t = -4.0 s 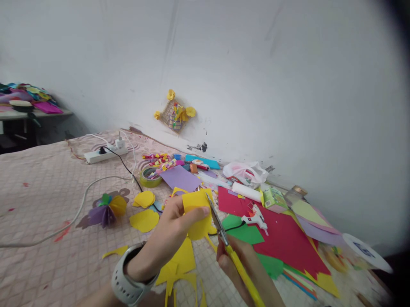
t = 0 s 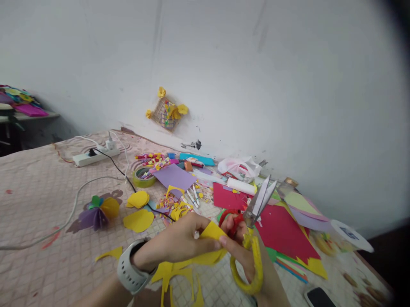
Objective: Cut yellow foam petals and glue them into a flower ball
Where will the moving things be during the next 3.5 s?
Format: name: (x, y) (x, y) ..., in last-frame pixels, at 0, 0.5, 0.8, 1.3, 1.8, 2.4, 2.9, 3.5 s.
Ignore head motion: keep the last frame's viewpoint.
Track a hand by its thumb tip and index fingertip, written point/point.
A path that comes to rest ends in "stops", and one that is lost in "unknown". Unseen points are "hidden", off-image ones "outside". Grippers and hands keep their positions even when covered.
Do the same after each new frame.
scissors with red and yellow handles: (250, 230) (214, 238) (214, 241) (219, 242) (219, 243) (222, 243) stops
stack of yellow foam pieces: (212, 239) (177, 194) (177, 197) (189, 212) (191, 214) stops
left hand: (222, 247)/(217, 253) (186, 187)/(181, 194) (187, 189)/(182, 197) (202, 205)/(197, 213) (204, 205)/(201, 215) (203, 206)/(196, 216) stops
right hand: (220, 237)/(225, 230) (202, 250)/(202, 249) (202, 252)/(202, 254) (211, 249)/(205, 254) (211, 250)/(206, 251) (209, 252)/(209, 253) (208, 252)/(213, 256) (210, 253)/(216, 260)

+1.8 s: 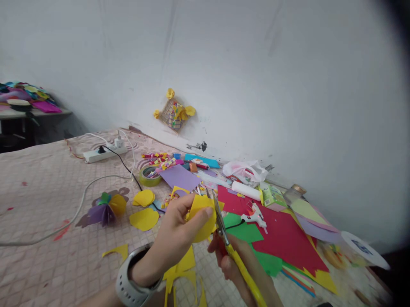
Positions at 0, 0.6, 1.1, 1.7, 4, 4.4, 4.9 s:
scissors with red and yellow handles: (229, 248) (230, 248) (230, 248) (231, 249) hidden (244, 263) (251, 270)
stack of yellow foam pieces: (202, 217) (199, 217) (198, 217) (198, 217) (196, 222) (199, 229) (202, 235)
left hand: (215, 208)/(211, 218) (214, 210)/(206, 218) (214, 210)/(207, 217) (214, 210)/(207, 220) (213, 216)/(207, 223) (217, 226)/(208, 232) (217, 234)/(208, 239)
right hand: (222, 255)/(214, 255) (218, 257)/(216, 258) (217, 256)/(220, 261) (219, 257)/(223, 265) unknown

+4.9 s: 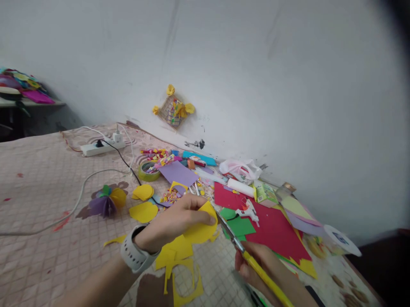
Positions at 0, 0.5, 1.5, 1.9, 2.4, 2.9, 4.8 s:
scissors with red and yellow handles: (245, 254) (247, 257) (247, 259) (248, 260) (247, 259) (248, 259) (239, 225)
stack of yellow foam pieces: (202, 223) (203, 225) (203, 228) (203, 227) (202, 226) (202, 226) (212, 223)
left hand: (216, 222)/(208, 226) (217, 225)/(209, 230) (218, 228)/(211, 232) (217, 226)/(208, 232) (217, 226)/(208, 231) (217, 225)/(207, 230) (222, 229)/(215, 234)

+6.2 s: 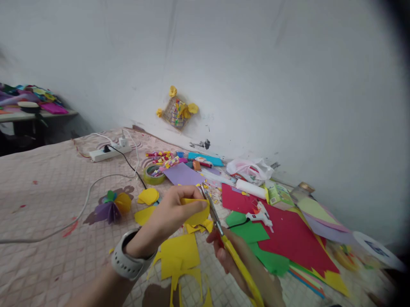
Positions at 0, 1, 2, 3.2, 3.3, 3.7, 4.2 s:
scissors with red and yellow handles: (224, 238) (227, 240) (229, 240) (231, 244) stops
stack of yellow foam pieces: (197, 211) (202, 215) (208, 216) (201, 218) stops
left hand: (211, 202)/(202, 210) (214, 205)/(206, 213) (219, 205)/(211, 214) (215, 209)/(207, 217) stops
right hand: (217, 246)/(211, 247) (223, 254)/(208, 246) (219, 250)/(210, 246) (225, 260)/(214, 251) (226, 261)/(214, 250) (225, 260)/(216, 251) (225, 260)/(217, 252)

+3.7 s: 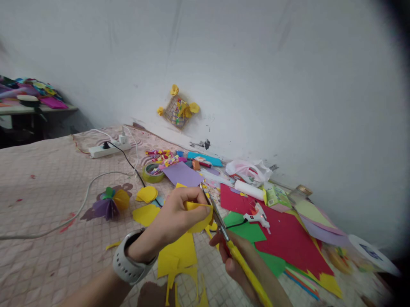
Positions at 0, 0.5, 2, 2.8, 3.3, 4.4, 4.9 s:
scissors with red and yellow handles: (229, 244) (230, 245) (230, 245) (231, 245) (240, 237) (216, 285) (216, 285)
stack of yellow foam pieces: (200, 217) (199, 217) (198, 216) (198, 216) (187, 202) (219, 229) (213, 222)
left hand: (214, 209)/(205, 217) (214, 211)/(203, 216) (211, 210)/(201, 216) (212, 210)/(200, 215) (201, 193)/(192, 202) (231, 224)/(220, 233) (161, 203)/(157, 205)
right hand: (222, 259)/(213, 250) (222, 259)/(214, 252) (220, 260)/(216, 256) (220, 257)/(220, 258) (230, 243)/(235, 241) (228, 230)/(229, 238) (218, 224)/(222, 224)

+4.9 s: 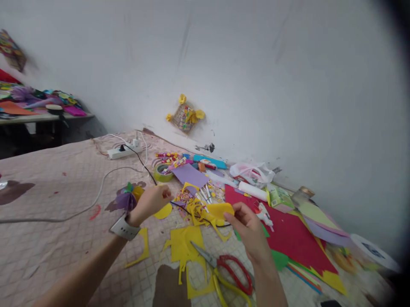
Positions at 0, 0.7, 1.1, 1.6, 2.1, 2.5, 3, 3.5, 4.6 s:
stack of yellow foam pieces: (220, 211) (171, 212) (186, 210) (176, 214) (176, 216) (179, 215) (175, 221) (166, 235) (166, 235)
large yellow foam petal: (163, 211) (161, 207) (161, 205) (168, 213) (160, 201) (167, 216) (178, 240) stops
small yellow foam petals: (158, 190) (158, 190) (158, 190) (158, 190) (158, 190) (158, 190) (161, 191) (159, 192) (183, 201)
left hand: (173, 197)/(170, 199) (169, 208)/(167, 212) (156, 210)/(157, 205) (171, 204)/(168, 209) (159, 208)/(160, 210) (169, 204)/(167, 211) (162, 198)/(159, 185) (159, 196)/(157, 184) (178, 205)/(178, 208)
right hand: (225, 212)/(228, 213) (175, 206)/(175, 207) (191, 205)/(193, 201) (181, 208)/(183, 206) (180, 210)/(182, 207) (184, 208)/(186, 206) (181, 209)/(182, 206) (174, 207)/(172, 212) (186, 204)/(184, 205)

